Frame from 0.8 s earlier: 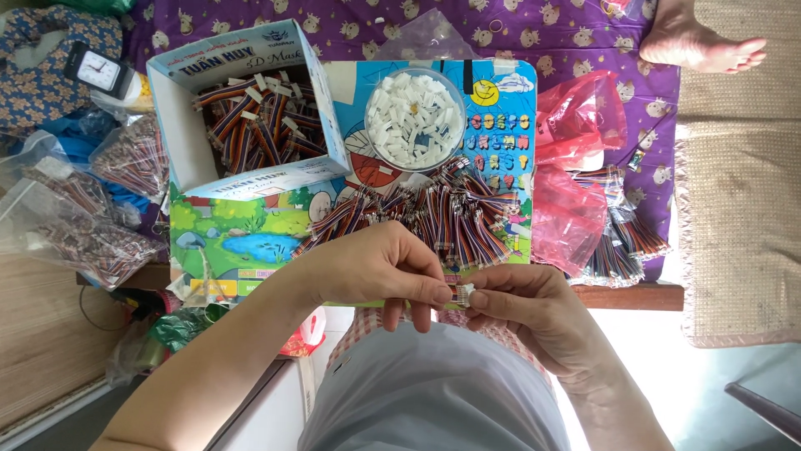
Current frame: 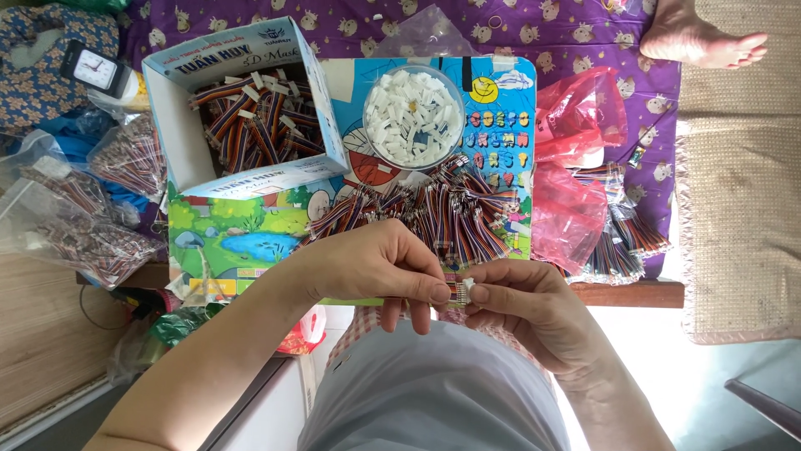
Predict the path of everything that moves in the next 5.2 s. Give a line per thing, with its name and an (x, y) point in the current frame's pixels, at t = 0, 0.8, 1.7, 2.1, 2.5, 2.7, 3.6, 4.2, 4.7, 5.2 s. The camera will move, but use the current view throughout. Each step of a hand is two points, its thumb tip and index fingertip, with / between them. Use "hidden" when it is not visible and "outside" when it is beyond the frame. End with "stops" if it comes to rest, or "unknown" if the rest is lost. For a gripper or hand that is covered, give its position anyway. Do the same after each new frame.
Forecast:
multicolored ribbon cable: (453, 292) (452, 290) (447, 272) (445, 270) (446, 270) (448, 269) (445, 233) (436, 268) (438, 307) (439, 266)
small white plastic connector: (468, 289) (464, 289) (462, 268) (454, 271) (462, 267) (471, 268) hidden hidden hidden hidden
left hand: (450, 297)/(444, 315) (447, 295)/(441, 309) (451, 289)/(436, 301) (444, 283)/(439, 308) (442, 280)/(435, 299) (444, 281)/(441, 294) (460, 270)/(476, 260) (446, 238)/(463, 239) (462, 283)/(479, 286) (465, 271)/(475, 273)
right hand: (476, 293)/(461, 279) (473, 293)/(460, 281) (464, 276)/(461, 266) (457, 278)/(452, 267) (467, 273)/(460, 262) (476, 270)/(470, 265) (450, 276)/(451, 302) (449, 305)/(457, 324) (484, 269)/(456, 247) (464, 243)/(461, 243)

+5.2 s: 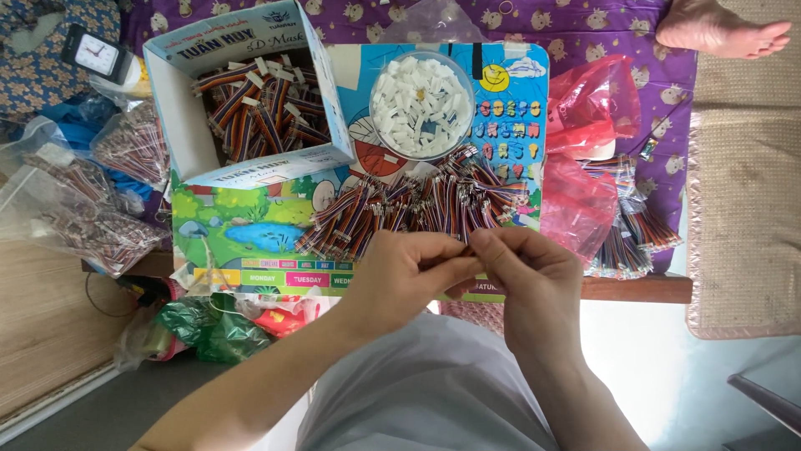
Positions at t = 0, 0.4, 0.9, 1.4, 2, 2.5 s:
multicolored ribbon cable: (446, 259) (451, 243) (460, 288) (458, 289) (458, 288) (454, 274)
small white plastic connector: hidden (487, 251) (469, 277) (471, 285) (470, 283) (465, 275)
left hand: (473, 264)/(482, 267) (448, 250)/(461, 252) (459, 296)/(466, 308) (457, 297)/(449, 313) (458, 295)/(444, 312) (459, 288)/(448, 299)
right hand: (472, 235)/(469, 235) (487, 263)/(474, 215) (474, 292)/(457, 255) (480, 293)/(464, 270) (479, 293)/(463, 269) (467, 283)/(465, 269)

